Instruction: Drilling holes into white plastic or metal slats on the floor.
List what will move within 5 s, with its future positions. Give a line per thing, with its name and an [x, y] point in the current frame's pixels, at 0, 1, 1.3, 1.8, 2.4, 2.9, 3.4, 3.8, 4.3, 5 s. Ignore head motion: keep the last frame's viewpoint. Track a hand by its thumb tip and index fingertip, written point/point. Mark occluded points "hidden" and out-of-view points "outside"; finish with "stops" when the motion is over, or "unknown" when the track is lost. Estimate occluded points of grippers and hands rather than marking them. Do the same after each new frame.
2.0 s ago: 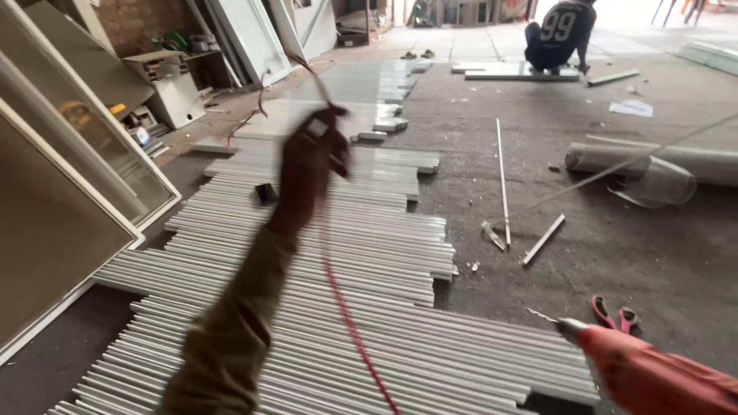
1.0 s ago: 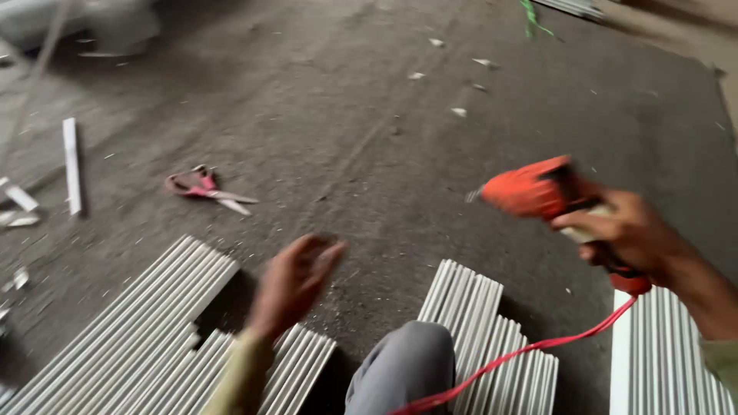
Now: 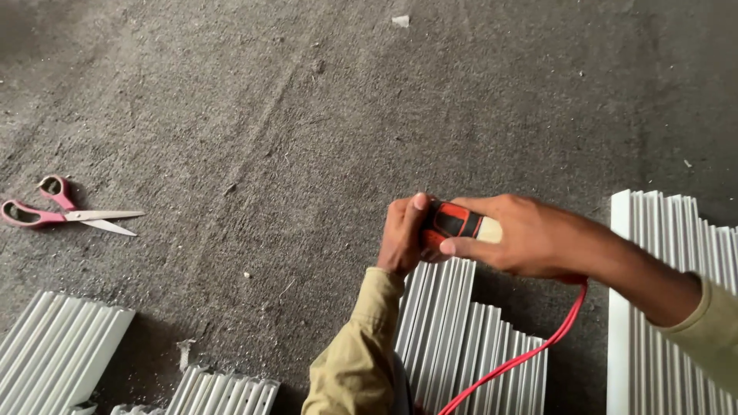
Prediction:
orange and black electric drill: [455, 224] [447, 242] [448, 236] [453, 231] [460, 232] [483, 233] [487, 236] [478, 243] [484, 241] [470, 241]
red power cord: [525, 356] [513, 364] [517, 358] [504, 357] [505, 357] [535, 364] [532, 362] [530, 361] [529, 361] [505, 361]
left hand: [418, 198]/[437, 221] [418, 227]/[434, 229] [419, 213]/[431, 228] [428, 208]/[437, 228] [435, 211]/[441, 228] [455, 206]/[458, 229] [462, 211]/[464, 234] [457, 219]/[464, 234] [461, 217]/[462, 236] [446, 225]/[454, 233]
right hand: [438, 250]/[445, 213] [428, 275]/[443, 240] [423, 264]/[449, 243] [426, 257]/[460, 240] [433, 256]/[456, 235] [452, 256]/[483, 247] [458, 257]/[498, 255] [453, 257]/[490, 240] [457, 263]/[491, 254] [454, 268]/[485, 253]

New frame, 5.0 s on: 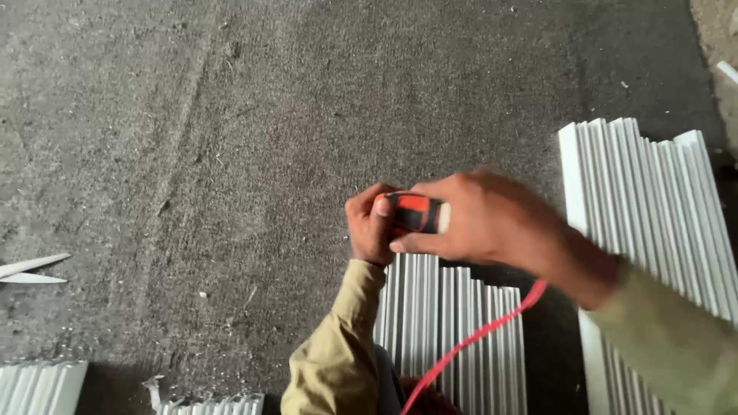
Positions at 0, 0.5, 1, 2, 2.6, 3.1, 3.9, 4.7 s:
orange and black electric drill: [415, 214] [425, 206] [418, 201] [412, 215] [410, 211] [409, 211] [409, 219] [442, 225]
red power cord: [470, 340] [481, 338] [478, 335] [467, 365] [465, 361] [464, 360] [461, 356] [497, 378]
left hand: [386, 204]/[401, 205] [393, 184]/[405, 203] [387, 187]/[399, 202] [380, 194]/[389, 211] [378, 189]/[384, 209] [377, 190]/[386, 209] [375, 191]/[384, 208] [408, 198]/[409, 223]
right hand: [401, 253]/[433, 225] [397, 239]/[435, 223] [396, 238]/[437, 214] [398, 262]/[439, 235] [397, 259]/[435, 234] [395, 256]/[433, 233] [398, 261]/[427, 232] [416, 268]/[467, 251]

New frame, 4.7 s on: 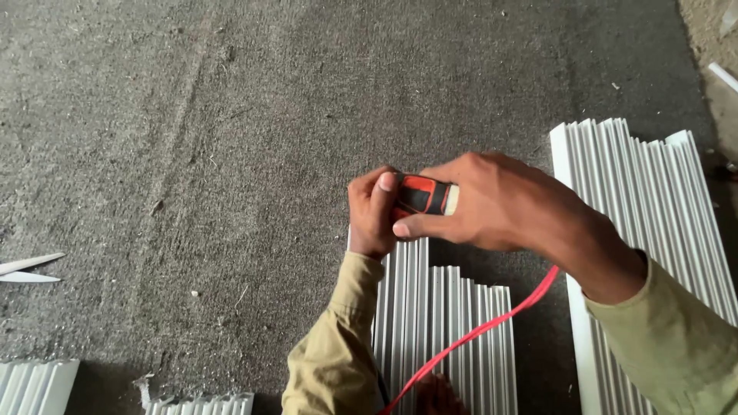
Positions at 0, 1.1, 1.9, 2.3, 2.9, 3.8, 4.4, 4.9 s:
orange and black electric drill: [422, 197] [423, 194] [411, 181] [426, 186] [437, 188] [437, 187] [436, 183] [425, 183]
red power cord: [473, 334] [475, 305] [459, 300] [470, 304] [480, 300] [486, 298] [479, 298] [465, 301]
left hand: [390, 173]/[393, 200] [395, 176]/[404, 193] [383, 177]/[404, 187] [394, 171]/[404, 188] [405, 173]/[411, 192] [403, 170]/[405, 191] [403, 171]/[408, 187] [394, 175]/[413, 184]
right hand: [396, 234]/[446, 221] [401, 213]/[433, 203] [389, 208]/[424, 193] [402, 219]/[442, 205] [413, 211]/[449, 200] [410, 212]/[441, 191] stops

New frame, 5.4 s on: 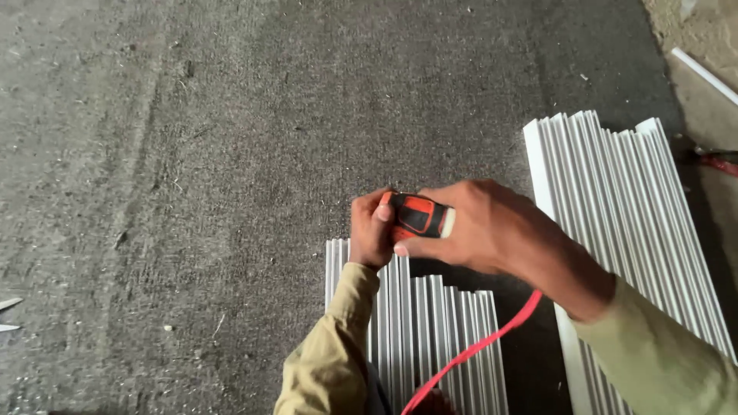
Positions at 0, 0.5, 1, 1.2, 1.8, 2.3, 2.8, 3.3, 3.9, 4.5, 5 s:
orange and black electric drill: [419, 218] [434, 213] [429, 215] [431, 218] [435, 212] [433, 210] [428, 212] [428, 212] [424, 217] [442, 218] [429, 224]
red power cord: [475, 348] [483, 348] [484, 350] [482, 350] [487, 349] [484, 345] [491, 347] [484, 344] [477, 347] [494, 355] [481, 350]
left hand: [385, 206]/[396, 212] [399, 199]/[406, 211] [398, 202]/[401, 215] [397, 204]/[403, 216] [398, 200]/[400, 211] [399, 199]/[403, 209] [391, 202]/[407, 205] [392, 209]/[398, 215] [393, 212]/[408, 210] [405, 208]/[412, 214] [399, 220]/[408, 220]
right hand: [398, 251]/[430, 217] [405, 248]/[443, 225] [405, 248]/[445, 225] [407, 252]/[446, 225] [410, 250]/[445, 227] [406, 245]/[442, 217] [402, 246]/[432, 218] [409, 253]/[425, 212] [407, 257]/[424, 216] [422, 256]/[456, 236] [416, 259]/[443, 225]

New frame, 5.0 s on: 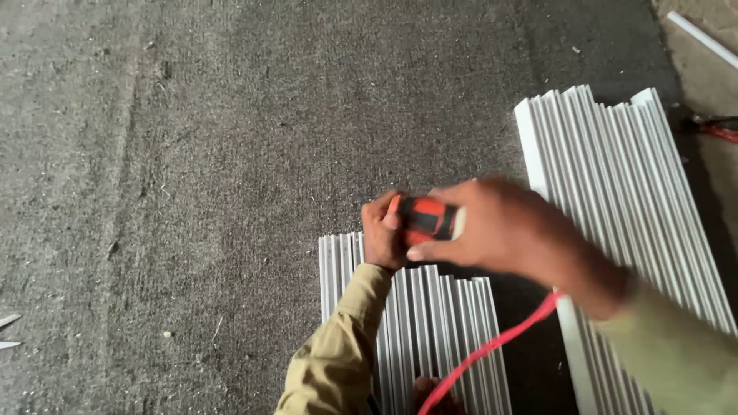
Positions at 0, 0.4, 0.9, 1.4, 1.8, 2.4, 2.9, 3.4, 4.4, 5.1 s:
orange and black electric drill: [427, 220] [433, 211] [436, 210] [420, 224] [468, 260] [467, 269] [462, 262] [461, 257] [453, 242] [484, 251]
red power cord: [488, 347] [500, 342] [498, 340] [480, 361] [535, 409] [524, 407] [512, 398] [540, 378] [497, 379] [540, 399]
left hand: [396, 218]/[406, 216] [396, 207]/[407, 208] [396, 206]/[404, 208] [384, 212]/[398, 212] [425, 246]/[427, 248] [429, 259]/[439, 256] [422, 252]/[444, 248] [423, 238]/[437, 244] [415, 240]/[428, 235] [449, 235]/[447, 237]
right hand: [416, 258]/[441, 221] [417, 255]/[444, 223] [410, 251]/[442, 218] [406, 261]/[436, 231] [452, 307]/[492, 283] [449, 313]/[479, 275] [442, 306]/[477, 271] [440, 284]/[462, 252] [448, 283]/[469, 240] [462, 291]/[491, 253]

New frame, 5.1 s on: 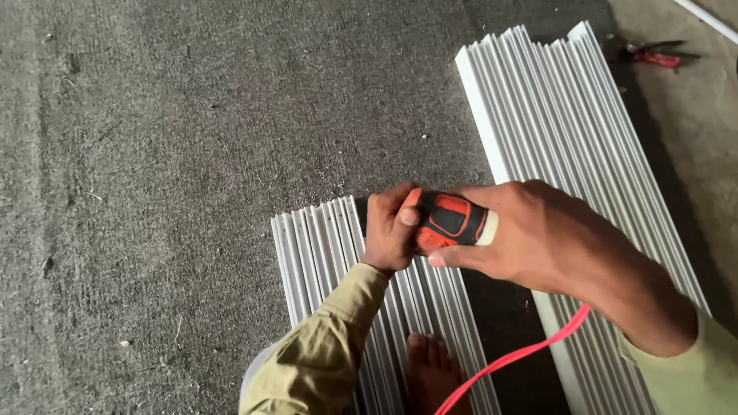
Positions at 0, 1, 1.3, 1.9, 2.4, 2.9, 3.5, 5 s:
orange and black electric drill: [449, 222] [440, 224] [446, 220] [442, 217] [438, 229] [465, 232] [447, 235] [452, 227]
red power cord: [514, 356] [508, 352] [517, 358] [507, 361] [508, 364] [544, 365] [515, 372] [523, 361]
left hand: [412, 212]/[412, 212] [403, 218]/[419, 206] [408, 213]/[412, 213] [406, 214]/[413, 211] [399, 221]/[408, 217] [425, 218]/[421, 224] [409, 233]/[435, 225] [413, 228]/[430, 219]
right hand: [431, 266]/[456, 224] [435, 268]/[454, 218] [433, 268]/[449, 215] [433, 268]/[461, 224] [436, 274]/[454, 235] [453, 275]/[474, 235] [440, 274]/[477, 240] [444, 269]/[461, 226]

